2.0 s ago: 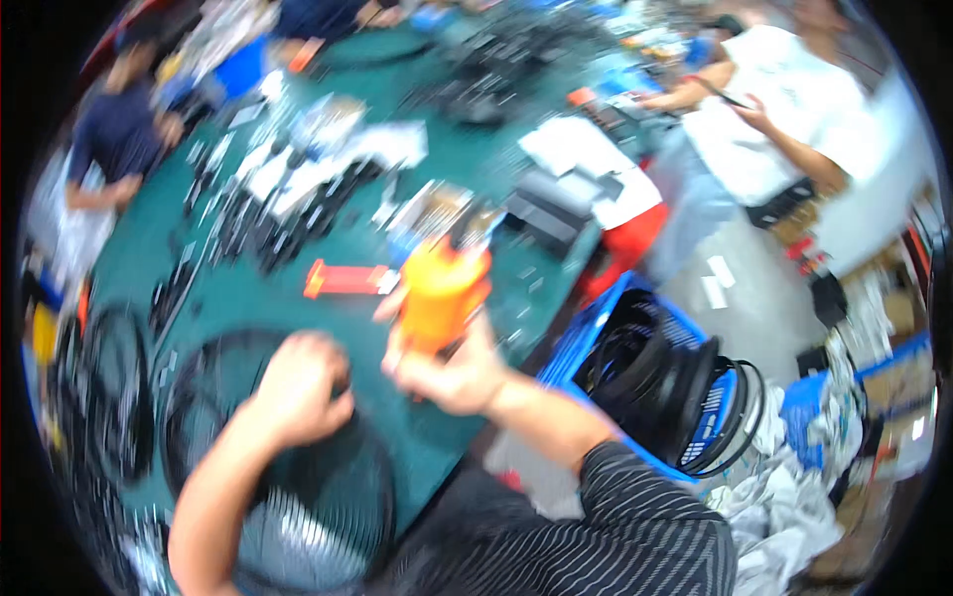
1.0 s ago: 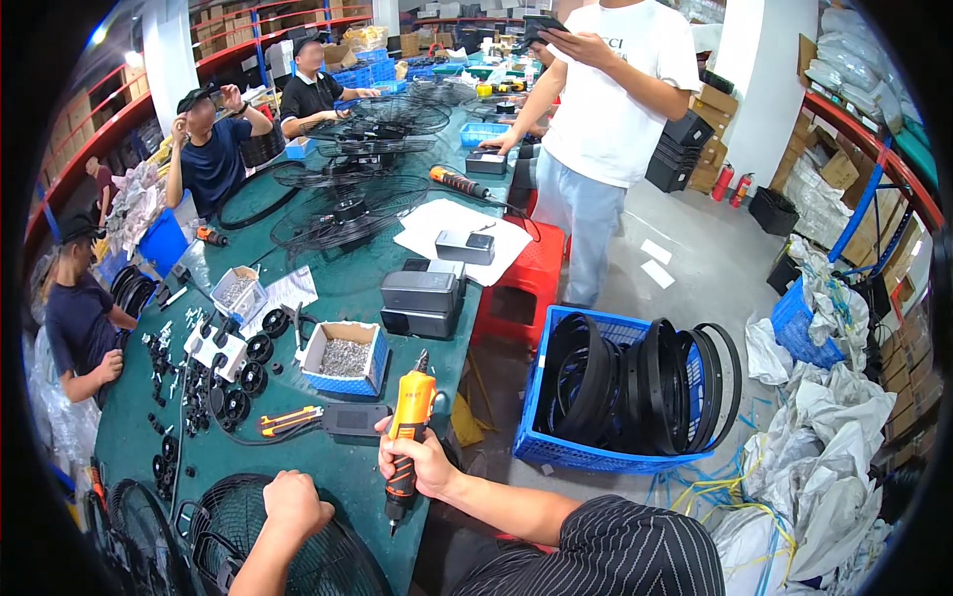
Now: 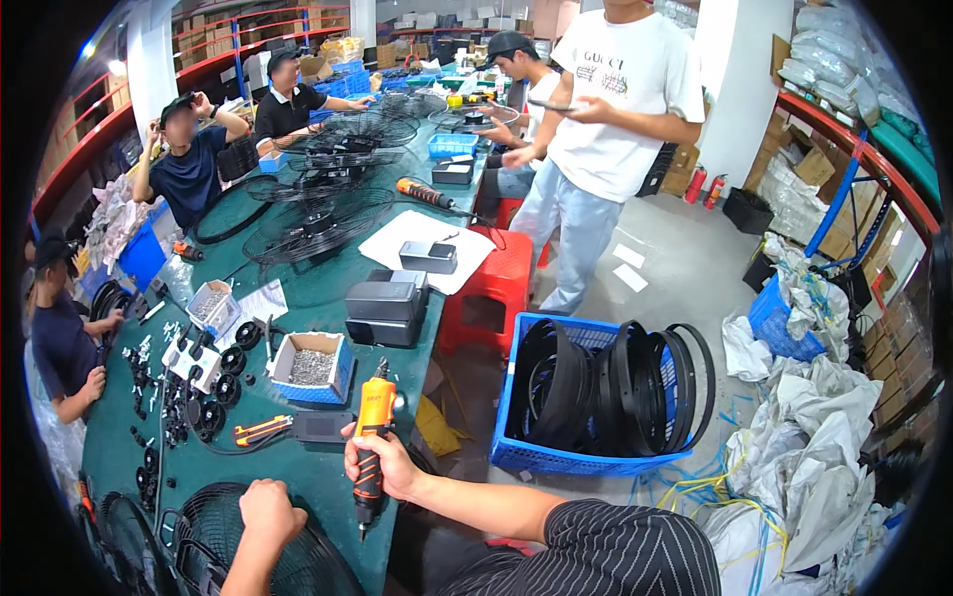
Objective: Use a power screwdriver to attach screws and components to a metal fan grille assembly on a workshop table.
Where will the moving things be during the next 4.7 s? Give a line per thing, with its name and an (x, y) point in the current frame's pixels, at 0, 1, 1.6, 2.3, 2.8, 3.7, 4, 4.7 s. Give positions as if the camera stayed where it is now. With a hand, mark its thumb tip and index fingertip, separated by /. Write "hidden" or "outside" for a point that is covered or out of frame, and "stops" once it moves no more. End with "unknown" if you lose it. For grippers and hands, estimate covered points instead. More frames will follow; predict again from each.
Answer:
orange and black power screwdriver: (372, 444) (379, 436) (350, 432) (308, 424) (224, 454) (221, 461) (223, 462) (216, 459)
black fan grille assembly with handle: (261, 566) (261, 566) (261, 566) (261, 566) (284, 582) (277, 581) stops
left hand: (291, 514)/(281, 505) (312, 493)/(309, 481) (282, 446)/(275, 443) (301, 521)/(268, 479) (290, 540)/(258, 485) stops
right hand: (357, 438)/(346, 431) (389, 398)/(348, 411) (254, 485)/(261, 521) (339, 362)/(274, 401) (214, 457)/(200, 446) (219, 503)/(204, 478) (219, 497)/(207, 474) (220, 453)/(203, 446)

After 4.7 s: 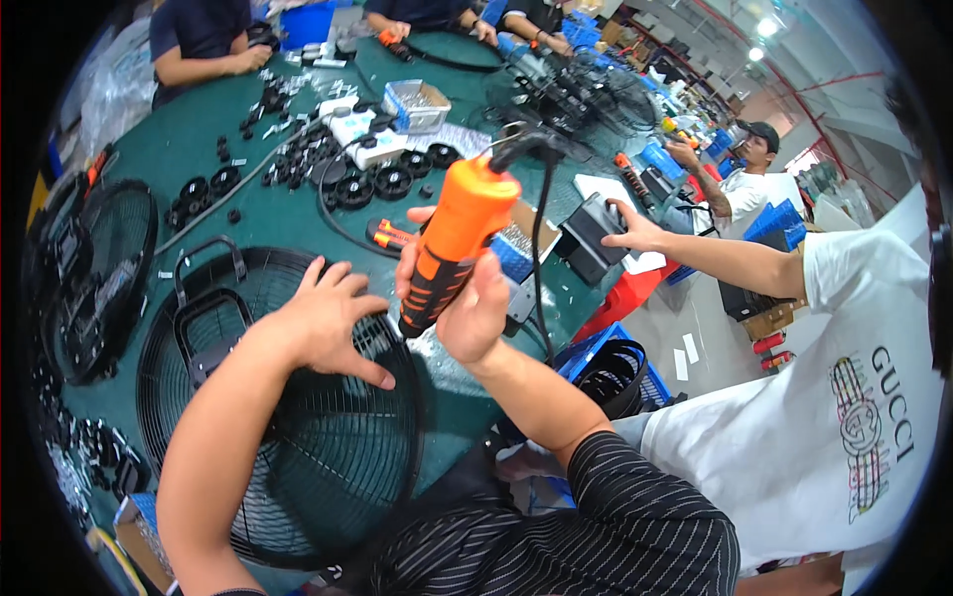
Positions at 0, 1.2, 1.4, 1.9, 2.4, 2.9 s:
orange and black power screwdriver: (450, 246) (435, 259) (429, 248) (420, 241) (488, 294) (482, 341)
black fan grille assembly with handle: (280, 402) (298, 375) (302, 376) (302, 377) (305, 375) (290, 386)
left hand: (383, 388)/(379, 303) (375, 398)/(403, 333) (375, 396)/(405, 322) (375, 400)/(401, 328) (404, 365)/(395, 341) (395, 354)/(384, 327)
right hand: (499, 249)/(417, 217) (389, 283)/(403, 248) (389, 280)/(402, 251) (380, 278)/(394, 244) (454, 318)/(456, 301) (465, 319)/(452, 322)

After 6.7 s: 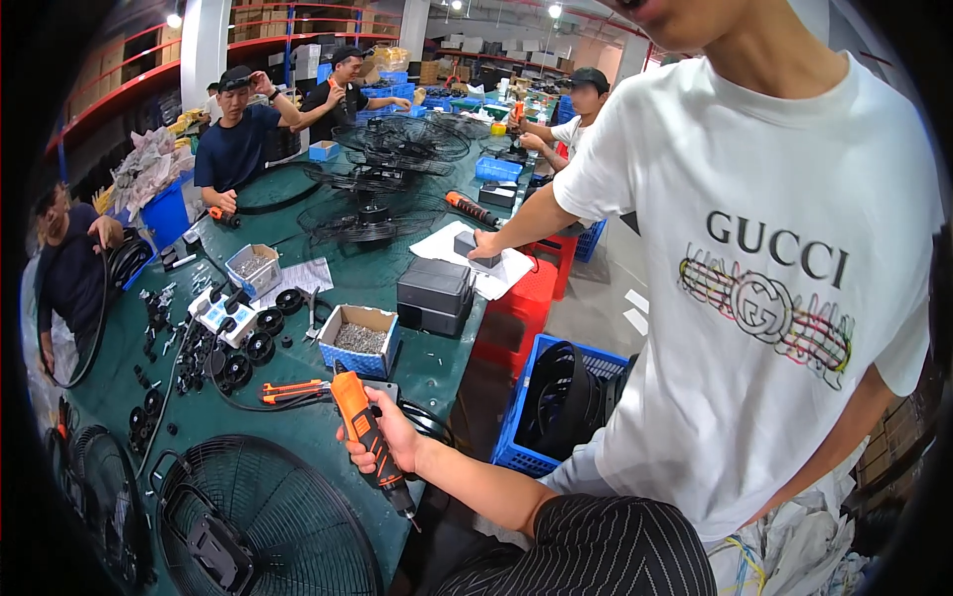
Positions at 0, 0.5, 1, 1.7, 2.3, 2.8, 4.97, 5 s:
orange and black power screwdriver: (369, 440) (371, 441) (371, 525) (354, 576) (374, 531) (303, 406) (268, 437) (274, 440)
black fan grille assembly with handle: (265, 536) (265, 536) (265, 536) (265, 536) (265, 536) (265, 536) (285, 556) (285, 556)
right hand: (368, 389)/(341, 436) (371, 384)/(343, 435) (429, 440)/(327, 477) (414, 481)/(307, 503) (399, 467)/(343, 474) (317, 358)/(252, 346) (261, 447)/(249, 411) (268, 448)/(255, 407)

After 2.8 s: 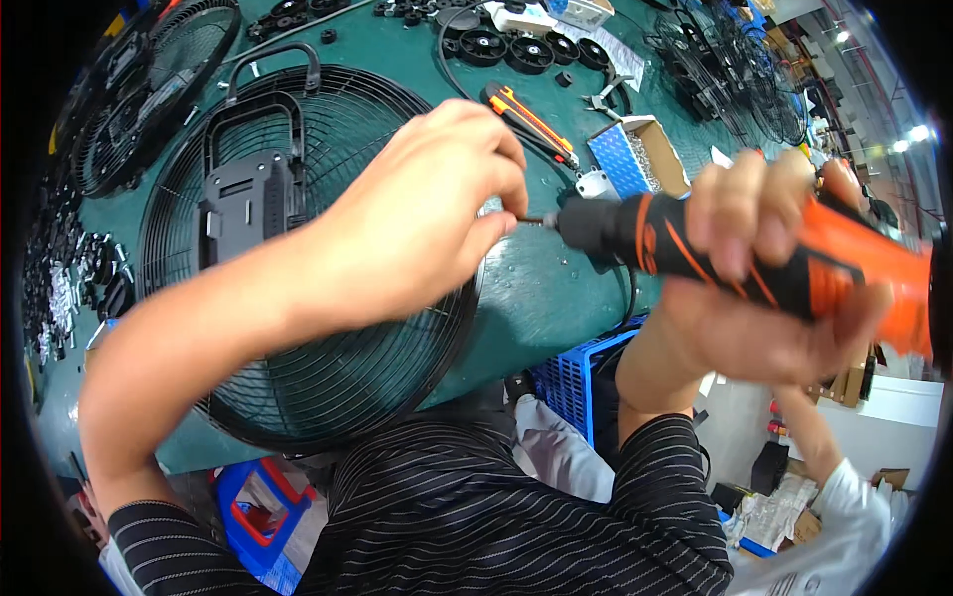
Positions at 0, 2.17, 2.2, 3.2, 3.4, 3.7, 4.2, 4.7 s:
orange and black power screwdriver: (752, 261) (589, 182) (592, 196) (607, 115) (612, 111) (614, 127) (619, 131) (635, 218)
black fan grille assembly with handle: (310, 261) (321, 262) (321, 262) (312, 249) (309, 249) (309, 248) (315, 249) (329, 242)
left hand: (489, 224)/(507, 208) (457, 212)/(474, 216) (458, 212)/(471, 218) (466, 208)/(469, 216) (462, 210)/(460, 217) (463, 214)/(476, 217) (467, 208)/(473, 216) (461, 213)/(474, 217)
right hand: (885, 325)/(844, 157) (564, 182)/(568, 110) (580, 200)/(590, 120) (718, 142)/(533, 68) (699, 151)/(525, 75) (729, 180)/(536, 94) (562, 138)/(534, 101) (659, 257)/(625, 181)

